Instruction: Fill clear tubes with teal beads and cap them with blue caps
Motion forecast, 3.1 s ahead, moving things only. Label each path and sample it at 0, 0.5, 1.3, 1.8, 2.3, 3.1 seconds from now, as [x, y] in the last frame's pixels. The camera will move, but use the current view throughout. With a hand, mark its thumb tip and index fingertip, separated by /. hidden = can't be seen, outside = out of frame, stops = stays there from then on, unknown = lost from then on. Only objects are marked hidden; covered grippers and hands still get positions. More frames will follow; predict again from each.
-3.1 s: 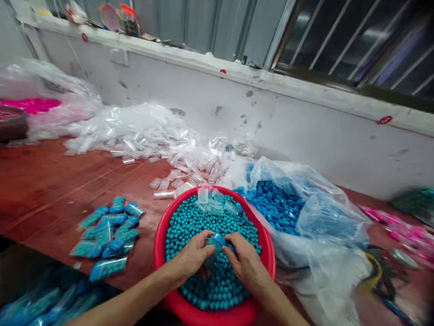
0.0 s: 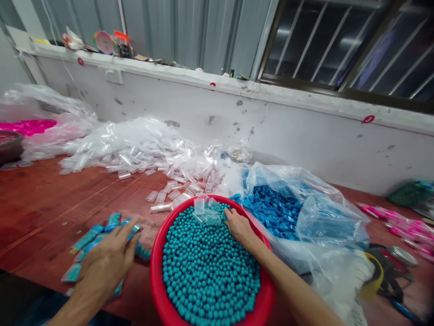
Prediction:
clear plastic tube: [227, 217] [213, 265] [229, 249] [218, 255] [219, 258] [217, 262]
blue cap: hidden hidden [240, 231] [234, 239] [224, 243] [224, 250]
left hand: [138, 234]/[140, 221] [210, 267]/[215, 264] [234, 248]/[232, 244] [227, 247]/[221, 249] [229, 251]/[226, 241] [226, 252]/[225, 245]
right hand: [228, 222]/[224, 212] [220, 273]/[209, 259] [242, 234]/[235, 228] [239, 244]/[229, 236] [230, 241]/[222, 241] [232, 249]/[227, 229]

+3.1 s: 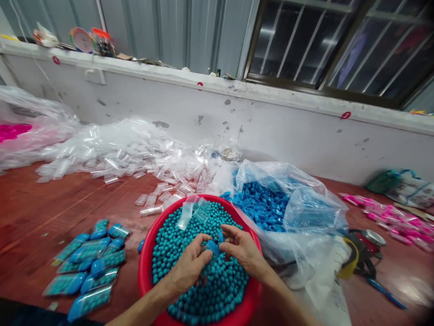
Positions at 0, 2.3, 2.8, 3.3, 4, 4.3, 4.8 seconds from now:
handful of blue caps: hidden hidden hidden [251, 209] [251, 207] [249, 203] [243, 203]
left hand: [215, 250]/[215, 244] [227, 236]/[232, 234] unknown
right hand: [221, 247]/[216, 228] [250, 195]/[248, 188] [233, 198]/[230, 196] [260, 200]/[259, 201] [260, 192]/[249, 198] [256, 190]/[248, 193] [245, 193]/[243, 187]

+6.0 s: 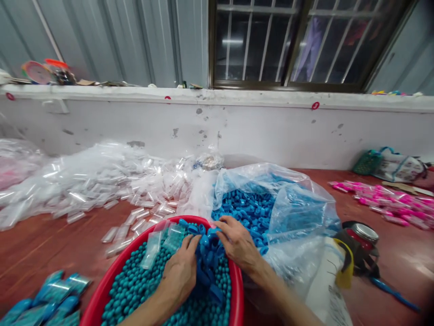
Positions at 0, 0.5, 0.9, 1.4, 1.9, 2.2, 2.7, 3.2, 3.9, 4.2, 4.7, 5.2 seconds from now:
handful of blue caps: [207, 255] [189, 260] stops
clear plastic tube: hidden hidden [152, 299] [146, 292] [153, 311] [159, 324] [151, 290] [154, 295] [144, 313] [148, 310] [151, 316] [151, 316]
blue cap: hidden hidden hidden hidden hidden hidden hidden hidden hidden [182, 276] [162, 291] [162, 292]
left hand: [191, 255]/[199, 237] [162, 312]/[171, 297] [136, 283]/[148, 269] [125, 283]/[141, 269] [135, 282]/[146, 273] [131, 285]/[144, 274] [148, 288]/[159, 270] [149, 287]/[155, 280] [151, 299]/[155, 292] [156, 305]/[158, 297] [155, 311]/[163, 288] [153, 310]/[162, 281]
right hand: [219, 232]/[212, 224] [250, 228]/[247, 227] [184, 288]/[179, 281] [148, 310]/[151, 284] outside/[157, 324] outside [149, 297]/[156, 274] [175, 314]/[171, 304] [184, 290]/[178, 292] [174, 287]/[173, 280] [161, 293]/[154, 292] [160, 296]/[156, 308]

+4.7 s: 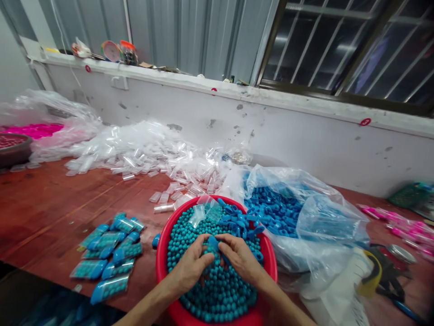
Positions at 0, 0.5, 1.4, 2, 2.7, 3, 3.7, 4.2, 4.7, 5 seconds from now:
clear plastic tube: [207, 257] [205, 258] [203, 258] [206, 256] [168, 244] [136, 229] [157, 229] stops
blue cap: [213, 244] [211, 245] [208, 245] [208, 243] [177, 234] [140, 226] [154, 222] stops
clear plastic tube: [198, 216] [198, 216] [198, 216] [198, 216] [198, 216] [198, 216] [198, 224] [201, 241] [199, 251] [201, 254]
clear plastic tube: hidden hidden [214, 214] [214, 214] [214, 214] [208, 211] [227, 246] [227, 251] [228, 256] [226, 254]
left hand: [215, 253]/[214, 242] [212, 253]/[211, 238] [213, 248]/[211, 240] [212, 250]/[215, 235] [177, 236]/[179, 227] [143, 226]/[144, 217] [190, 246]/[201, 236] [200, 239]/[200, 233] [207, 240]/[204, 245] [210, 242]/[208, 247]
right hand: [218, 243]/[210, 242] [216, 245]/[210, 254] [217, 253]/[210, 244] [200, 281]/[207, 235] [205, 267]/[206, 236] [198, 221]/[201, 211] [223, 279]/[216, 269] [199, 255]/[198, 246] [216, 290]/[210, 281] [230, 261]/[223, 262]

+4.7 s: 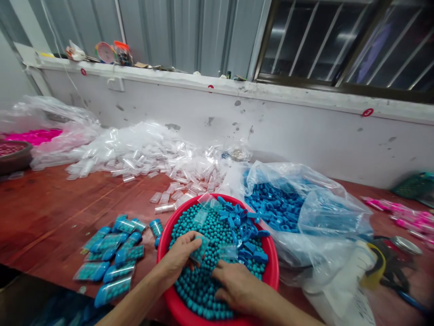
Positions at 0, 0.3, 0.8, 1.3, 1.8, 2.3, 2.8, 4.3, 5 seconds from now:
clear plastic tube: [199, 249] [201, 252] [203, 253] [205, 256] [209, 261] [207, 258] [209, 263] [206, 256] [204, 257]
blue cap: hidden hidden [229, 253] [227, 253] [218, 249] [213, 247] [215, 250] [212, 244] [208, 244]
clear plastic tube: [228, 254] [226, 252] [215, 221] [210, 230] stops
left hand: [206, 238]/[204, 243] [210, 240]/[208, 245] [210, 242]/[208, 244] [213, 247]/[210, 250] [216, 257]/[216, 254] [212, 256]/[212, 253] [214, 261]/[216, 243] [210, 258]/[211, 235] [209, 258]/[212, 236]
right hand: [217, 287]/[211, 279] [230, 258]/[224, 259] [221, 227]/[219, 219] [238, 264]/[235, 259] [223, 256]/[216, 249] [218, 249]/[209, 242] [219, 254]/[210, 252] [218, 247]/[211, 247] [213, 249]/[207, 259]

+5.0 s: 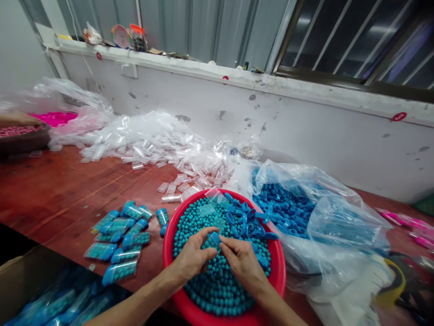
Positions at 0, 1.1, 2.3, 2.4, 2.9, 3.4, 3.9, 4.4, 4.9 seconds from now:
clear plastic tube: [209, 251] [212, 251] [213, 258] [199, 250] [134, 241] stops
blue cap: [214, 239] [214, 240] [219, 244] [206, 238] [146, 237] stops
clear plastic tube: [217, 223] [217, 223] [217, 223] [217, 223] [208, 225] [220, 257] [232, 245] [222, 249] [226, 252]
blue cap: hidden hidden hidden hidden hidden [246, 246] [252, 241] [238, 234] [231, 236]
left hand: [215, 253]/[218, 232] [220, 248]/[223, 227] [222, 246]/[222, 238] [205, 241]/[207, 231] [201, 231]/[201, 216] [224, 267]/[220, 264] [242, 250]/[239, 244] [233, 244]/[225, 243] [233, 243]/[230, 238]
right hand: [220, 244]/[213, 254] [203, 271]/[218, 221] [217, 265]/[225, 225] [225, 254]/[226, 227] [216, 231]/[215, 228] [247, 252]/[243, 247] [257, 239]/[247, 237] [245, 234]/[239, 235] [238, 239]/[228, 244]

